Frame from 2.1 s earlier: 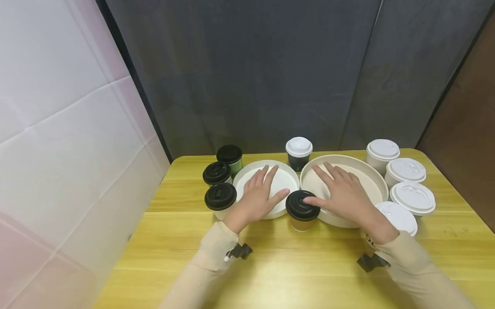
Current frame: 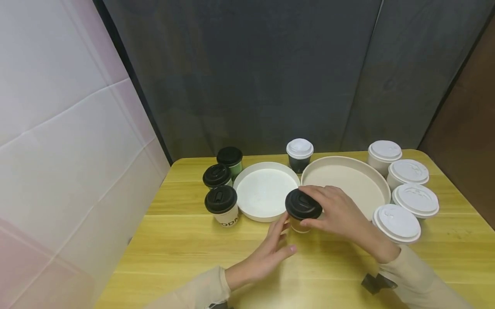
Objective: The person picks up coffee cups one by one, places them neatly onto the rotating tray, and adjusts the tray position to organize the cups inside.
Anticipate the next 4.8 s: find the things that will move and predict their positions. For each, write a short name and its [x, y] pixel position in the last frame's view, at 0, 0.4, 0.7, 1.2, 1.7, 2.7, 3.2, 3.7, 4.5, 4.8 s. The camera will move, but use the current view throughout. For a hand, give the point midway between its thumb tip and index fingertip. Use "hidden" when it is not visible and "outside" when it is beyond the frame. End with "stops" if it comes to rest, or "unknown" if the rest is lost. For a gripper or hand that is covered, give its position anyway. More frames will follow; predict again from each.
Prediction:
brown paper cup with black lid: [302, 210] [298, 202] [291, 195] [280, 190] [276, 192] [274, 195] stops
left hand: [281, 223] [276, 217] [270, 210] [260, 202] [258, 201] [256, 204] [255, 204] [257, 218] [262, 236] [259, 235]
right hand: [289, 206] [285, 197] [277, 191] [266, 185] [263, 187] [261, 189] [260, 191] [271, 186] [284, 210] [282, 212]

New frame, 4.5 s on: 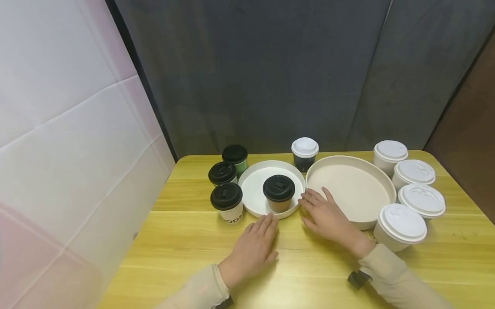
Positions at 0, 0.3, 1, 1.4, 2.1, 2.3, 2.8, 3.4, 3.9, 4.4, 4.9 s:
brown paper cup with black lid: [279, 194] [276, 195] [267, 196] [265, 196] [265, 196] [262, 195] [258, 193] [257, 191] [257, 191] [253, 186] [252, 184]
left hand: [266, 233] [264, 233] [253, 228] [255, 230] [273, 235] [270, 234] [261, 234] [263, 233] [269, 234] [259, 234] [253, 235]
right hand: [289, 208] [287, 211] [279, 220] [279, 217] [288, 209] [286, 211] [279, 218] [280, 214] [284, 216] [274, 224] [267, 228]

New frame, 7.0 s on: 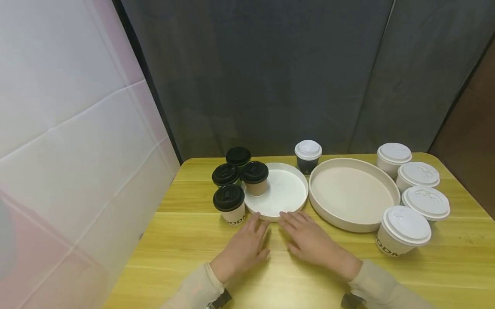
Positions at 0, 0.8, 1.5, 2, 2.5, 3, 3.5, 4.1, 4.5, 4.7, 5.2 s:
white lettered cup with black lid: [230, 204] [230, 204] [232, 204] [233, 204] [243, 197] [260, 191] [266, 192] [267, 195] stops
left hand: [258, 232] [241, 204] [223, 195] [223, 195] [231, 189] [249, 184] [254, 187] [254, 188] stops
right hand: [272, 230] [256, 209] [233, 205] [230, 206] [238, 197] [254, 189] [262, 189] [262, 191] stops

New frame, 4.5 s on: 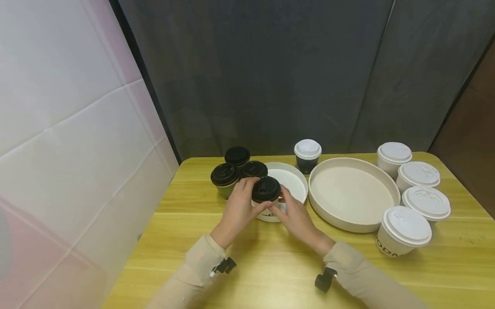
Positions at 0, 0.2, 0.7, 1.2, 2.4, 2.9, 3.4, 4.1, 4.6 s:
brown paper cup with black lid: [254, 170] [254, 170] [254, 170] [254, 170] [255, 172] [257, 169] [261, 169] [266, 169] [267, 169]
white lettered cup with black lid: [266, 197] [266, 197] [265, 197] [266, 196] [263, 196] [258, 195] [253, 191] [250, 186] [250, 186]
left hand: [254, 191] [254, 191] [252, 191] [258, 199] [276, 234] [268, 232] [258, 228] [248, 222] [245, 220]
right hand: [261, 193] [261, 193] [263, 193] [280, 197] [287, 219] [281, 224] [283, 218] [281, 223] [278, 225]

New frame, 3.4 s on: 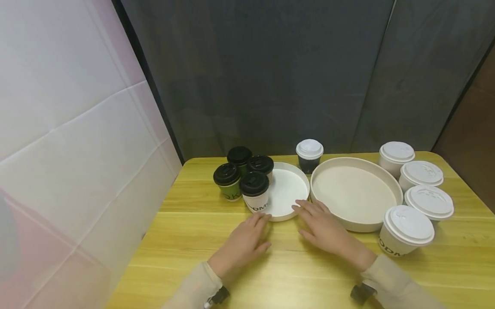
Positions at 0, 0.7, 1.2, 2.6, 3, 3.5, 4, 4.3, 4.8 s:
white lettered cup with black lid: [255, 191] [253, 186] [253, 185] [247, 183] stops
green paper cup with black lid: [228, 182] [228, 182] [228, 182] [228, 182] [229, 182] [229, 182] [225, 182] [218, 184] [225, 204]
left hand: [260, 227] [250, 222] [247, 220] [215, 179] [218, 175] [217, 173] [213, 173] [207, 176] [214, 192]
right hand: [284, 217] [283, 222] [280, 225] [276, 227] [265, 224] [238, 223] [230, 216] [227, 211] [227, 206]

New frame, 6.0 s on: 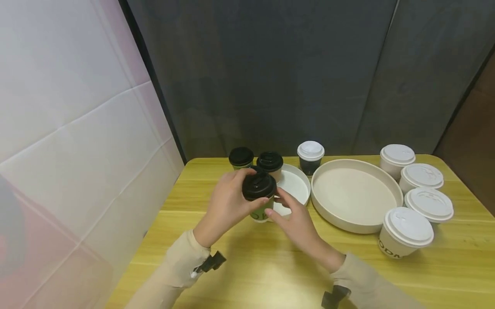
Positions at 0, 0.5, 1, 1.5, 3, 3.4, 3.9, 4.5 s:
green paper cup with black lid: [260, 196] [274, 188] [277, 188] [278, 190] [278, 193] stops
left hand: [250, 186] [264, 181] [267, 182] [267, 185] [268, 190] stops
right hand: [259, 197] [272, 190] [275, 190] [275, 191] [277, 196] [278, 197] stops

